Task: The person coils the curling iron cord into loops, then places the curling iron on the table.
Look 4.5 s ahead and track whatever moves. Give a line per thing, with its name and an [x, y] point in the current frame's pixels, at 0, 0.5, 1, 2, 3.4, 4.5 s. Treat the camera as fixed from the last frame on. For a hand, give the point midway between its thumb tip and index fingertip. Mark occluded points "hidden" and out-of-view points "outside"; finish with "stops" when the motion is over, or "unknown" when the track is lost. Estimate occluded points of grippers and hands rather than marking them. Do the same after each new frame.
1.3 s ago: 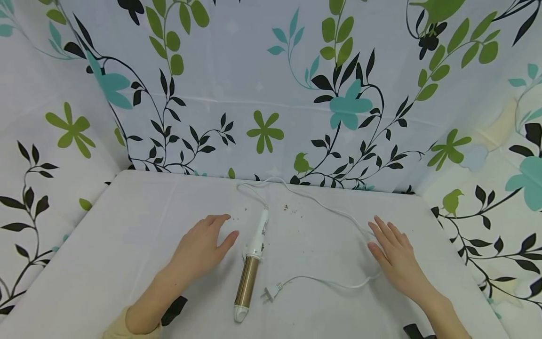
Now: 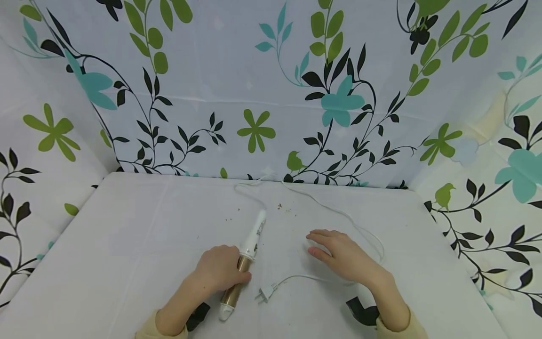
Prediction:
white and gold curling iron with cord: [246, 255] [243, 241] [243, 234] [257, 235] [252, 216] [259, 234]
left hand: [239, 273] [229, 257] [224, 246] [241, 240] [238, 223] [245, 240]
right hand: [303, 243] [305, 242] [304, 243] [319, 212] [294, 227] [306, 239]

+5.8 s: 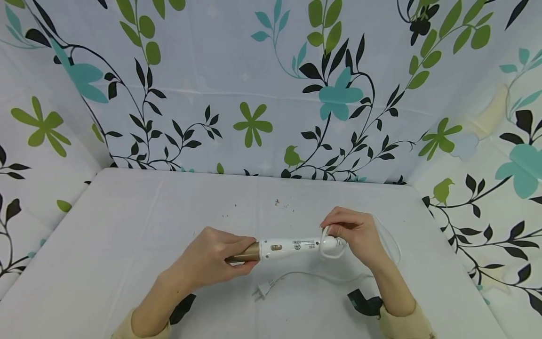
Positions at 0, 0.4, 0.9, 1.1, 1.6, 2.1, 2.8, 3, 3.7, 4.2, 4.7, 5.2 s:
white and gold curling iron with cord: [266, 250] [267, 246] [261, 234] [259, 229] [254, 221] [244, 216] [239, 221] [241, 227] [258, 249] [265, 257] [266, 258] [267, 251]
left hand: [251, 254] [253, 252] [250, 241] [248, 237] [243, 229] [232, 230] [226, 235] [224, 243] [238, 257] [244, 266] [251, 264] [257, 255]
right hand: [319, 228] [315, 222] [306, 216] [308, 215] [299, 222] [296, 226] [297, 235] [300, 235] [302, 232] [302, 230] [315, 222] [309, 226]

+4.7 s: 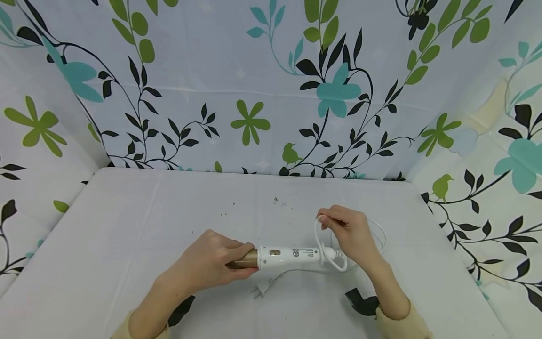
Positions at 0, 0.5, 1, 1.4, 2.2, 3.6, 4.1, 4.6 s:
white and gold curling iron with cord: [264, 257] [265, 250] [259, 237] [254, 227] [244, 217] [246, 227] [253, 240] [260, 254]
left hand: [249, 263] [254, 254] [246, 241] [242, 234] [233, 229] [230, 245] [237, 255] [243, 265]
right hand: [314, 220] [307, 224] [311, 222] [302, 220] [293, 228] [298, 227] [303, 223] [304, 225]

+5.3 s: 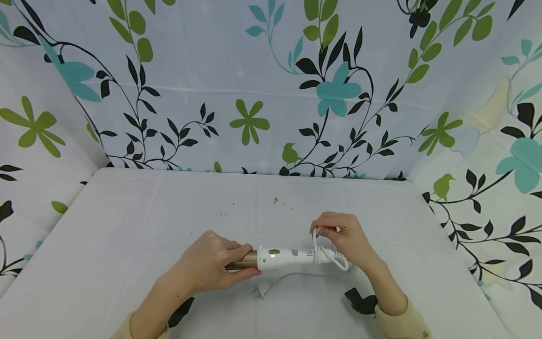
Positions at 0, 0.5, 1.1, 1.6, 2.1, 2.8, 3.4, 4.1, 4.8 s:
white and gold curling iron with cord: [264, 259] [263, 251] [258, 233] [251, 223] [244, 214] [237, 210] [234, 212] [233, 217] [236, 226]
left hand: [252, 264] [253, 258] [248, 241] [242, 235] [234, 228] [224, 227] [223, 228] [219, 235] [221, 244]
right hand: [308, 232] [306, 227] [304, 220] [295, 216] [296, 219] [282, 238] [285, 235] [287, 233] [290, 233]

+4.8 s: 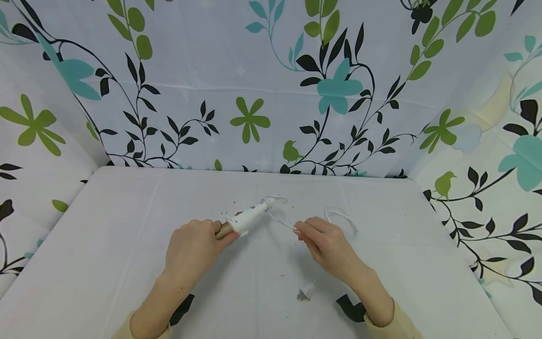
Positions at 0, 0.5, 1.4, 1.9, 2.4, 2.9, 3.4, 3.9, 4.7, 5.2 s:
white and gold curling iron with cord: [237, 224] [235, 223] [255, 252] [262, 258] [265, 260] [265, 255] [264, 245] [264, 243] [254, 224] [244, 213]
left hand: [222, 242] [220, 242] [235, 262] [241, 267] [249, 268] [253, 262] [254, 253] [253, 252] [243, 236] [235, 226]
right hand: [291, 231] [294, 231] [307, 219] [311, 216] [312, 219] [311, 221] [305, 226] [306, 226] [301, 221] [304, 219]

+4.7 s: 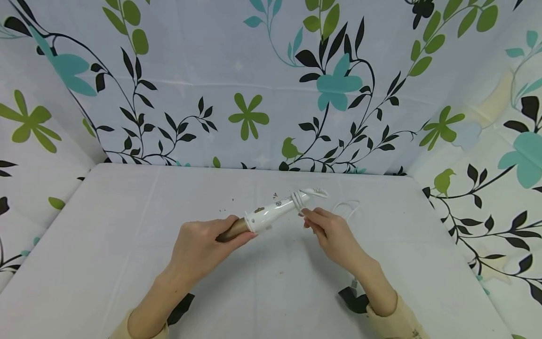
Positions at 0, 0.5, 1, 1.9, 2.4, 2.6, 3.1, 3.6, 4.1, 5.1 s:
white and gold curling iron with cord: [252, 222] [243, 211] [236, 206] [240, 214] [250, 232] [253, 236] [258, 247] [262, 253] [267, 259] [268, 249]
left hand: [241, 234] [234, 224] [225, 222] [228, 231] [233, 248] [235, 252] [239, 259] [245, 261] [250, 265] [254, 252]
right hand: [300, 219] [303, 217] [300, 224] [305, 220] [306, 220] [307, 219] [311, 220] [313, 219] [313, 220] [307, 225]

